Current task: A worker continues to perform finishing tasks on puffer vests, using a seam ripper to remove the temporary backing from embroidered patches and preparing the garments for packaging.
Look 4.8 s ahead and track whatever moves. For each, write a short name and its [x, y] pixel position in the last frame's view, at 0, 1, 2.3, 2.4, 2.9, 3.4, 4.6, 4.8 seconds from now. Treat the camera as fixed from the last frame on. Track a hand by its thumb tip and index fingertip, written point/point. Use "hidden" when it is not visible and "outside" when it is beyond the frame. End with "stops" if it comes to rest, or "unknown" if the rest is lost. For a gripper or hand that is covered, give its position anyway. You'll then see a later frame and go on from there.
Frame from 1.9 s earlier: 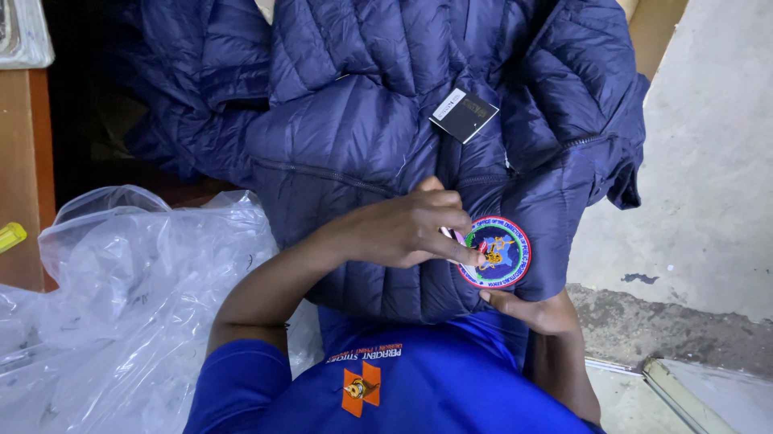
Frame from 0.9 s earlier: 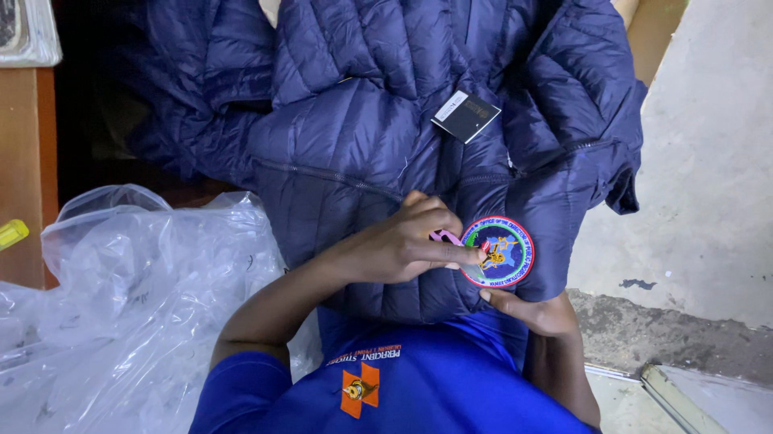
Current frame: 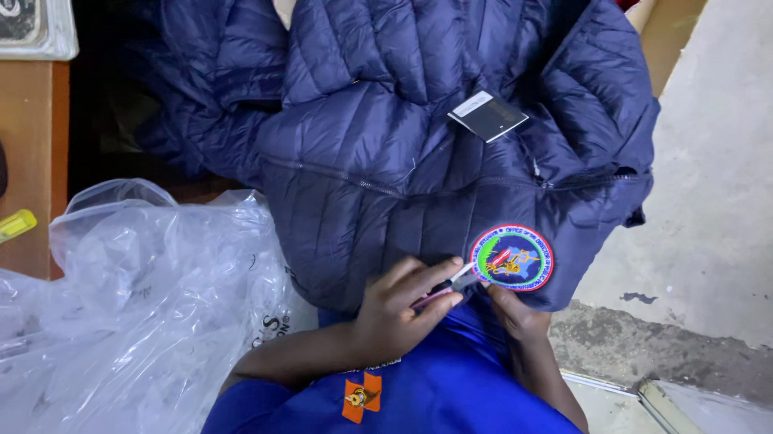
pink thread snips: [444, 287] [453, 286] [455, 275] [456, 278] [453, 278] [459, 268] [436, 300] [442, 289]
left hand: [456, 296]/[458, 264] [457, 294]/[460, 265] [455, 284]/[463, 264] [457, 286]/[463, 262] [457, 285]/[463, 262] [457, 281]/[468, 263] [459, 339]/[470, 313] [453, 225]/[483, 207]
right hand: [485, 283]/[499, 258] [485, 275]/[506, 247] [480, 277]/[506, 249] [477, 279]/[502, 252] [468, 278]/[489, 256] [471, 276]/[496, 253] [480, 291]/[493, 262] [477, 295]/[493, 262]

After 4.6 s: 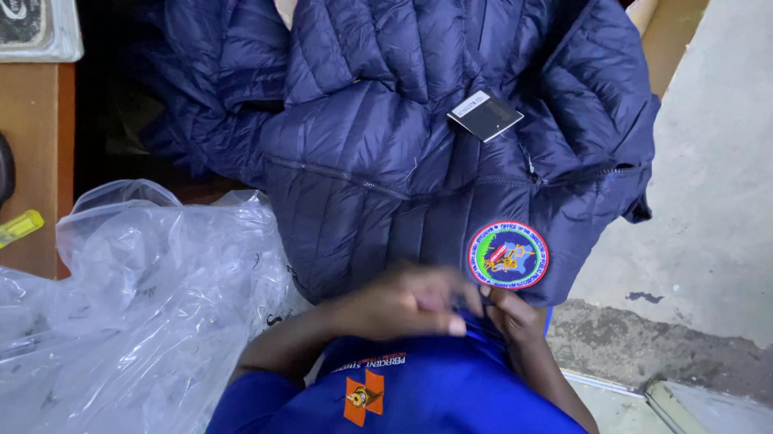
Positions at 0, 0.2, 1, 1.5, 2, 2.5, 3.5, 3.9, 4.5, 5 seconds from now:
pink thread snips: [437, 298] [444, 287] [464, 252] [463, 260] [470, 302] [476, 249] [471, 230] [466, 222] stops
left hand: [460, 337]/[471, 311] [454, 222]/[484, 204] [466, 263]/[473, 234] [465, 265]/[475, 241] [488, 322]/[507, 273] [482, 260]/[489, 226] [475, 247]/[498, 231] [475, 239]/[492, 233] stops
right hand: [482, 290]/[496, 261] [479, 293]/[496, 261] [480, 297]/[486, 261] [484, 300]/[485, 261] [478, 296]/[481, 258] [527, 284]/[516, 260] [505, 289]/[507, 250] [508, 288]/[511, 256] stops

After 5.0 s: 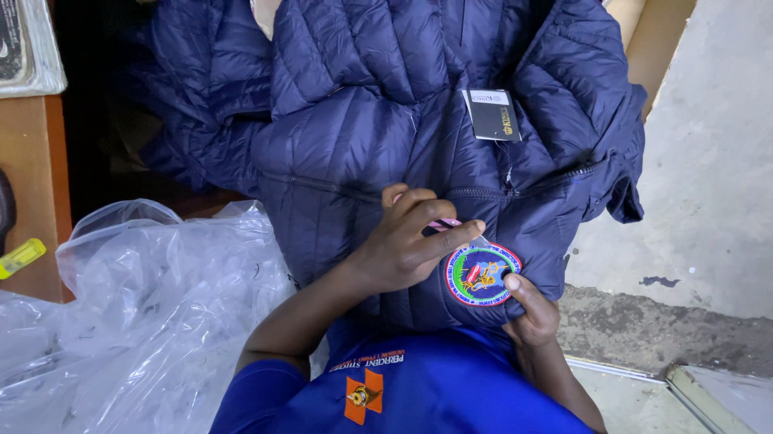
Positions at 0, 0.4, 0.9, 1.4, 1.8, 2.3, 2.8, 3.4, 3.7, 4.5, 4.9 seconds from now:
pink thread snips: [452, 224] [451, 224] [451, 226] [454, 229] [452, 228] [452, 235] [450, 233] [456, 227] [451, 225] [451, 226] [464, 261]
left hand: [461, 239]/[480, 230] [461, 241]/[478, 234] [458, 239]/[480, 230] [452, 240]/[478, 236] [459, 243]/[481, 231] [472, 260]/[485, 241] [462, 252]/[482, 239] [467, 249]/[485, 239] [465, 244]/[480, 243] [453, 228]/[467, 209] [450, 282]/[475, 253]
right hand: [504, 287]/[505, 257] [502, 288]/[505, 254] [502, 289]/[506, 254] [505, 286]/[511, 260] [506, 286]/[512, 253] [506, 280]/[503, 245] [504, 285]/[502, 259] [505, 286]/[502, 263] [500, 287]/[497, 266] [518, 278]/[512, 258] [512, 265]/[520, 241]

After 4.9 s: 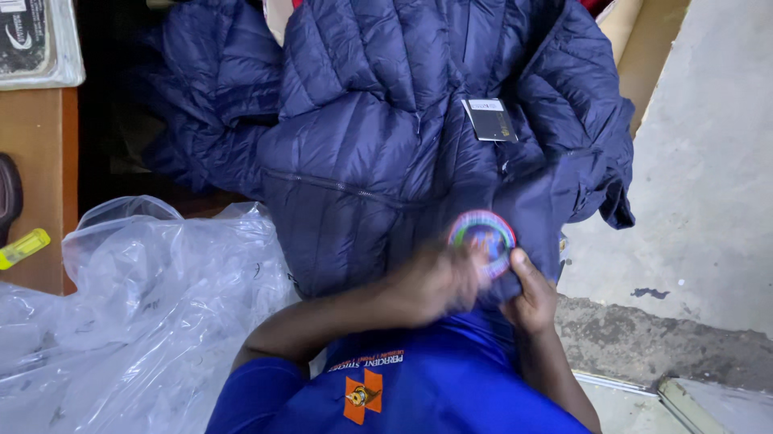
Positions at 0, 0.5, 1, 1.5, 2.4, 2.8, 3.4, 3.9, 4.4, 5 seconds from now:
navy puffer vest with round patch: [440, 151] [436, 149] [435, 139] [415, 125] [414, 129] stops
pink thread snips: [465, 260] [479, 300] [408, 198] [416, 195] [436, 202] [438, 232] [443, 212] [448, 196] [448, 198] [436, 289]
white embroidery backing sheet: hidden hidden [442, 275] [439, 236] [445, 251] [457, 240] [440, 237] [456, 253] [458, 247] [475, 259]
left hand: [451, 280]/[476, 251] [481, 272]/[503, 254] [437, 198]/[444, 191] [441, 209]/[421, 187] [454, 226]/[433, 201] [431, 222]/[445, 223] [394, 290]/[405, 247] [461, 219]/[454, 192] [459, 214]/[451, 189] [447, 279]/[450, 260]
right hand: [509, 269]/[518, 245] [555, 286]/[504, 236] [480, 229]/[493, 253] [476, 206]/[484, 222] [448, 202]/[447, 202] [474, 167]/[465, 179] [491, 151]/[486, 156] [468, 174]/[465, 185] [464, 175]/[461, 190] [510, 141]/[498, 151]

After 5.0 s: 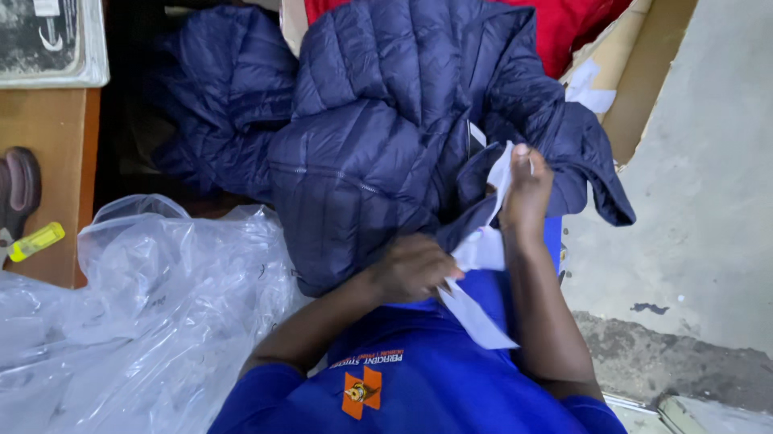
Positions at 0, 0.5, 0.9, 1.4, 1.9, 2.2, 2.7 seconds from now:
pink thread snips: [442, 287] [389, 224] [407, 230] [430, 240] [435, 246] [438, 250] [442, 256]
white embroidery backing sheet: [479, 259] [451, 262] [441, 276] [468, 265] [456, 262] [453, 255] [460, 273]
left hand: [453, 277]/[456, 259] [412, 218]/[416, 224] [431, 244]/[438, 222] [439, 235]/[440, 233] [424, 218]/[423, 227] [439, 216]/[426, 212] [456, 262]/[450, 256]
right hand: [516, 146]/[504, 156] [612, 240]/[603, 237] [461, 200]/[457, 212] [491, 174]/[486, 185] [459, 205]/[468, 183] [469, 201]/[472, 198] [471, 177]/[480, 178]

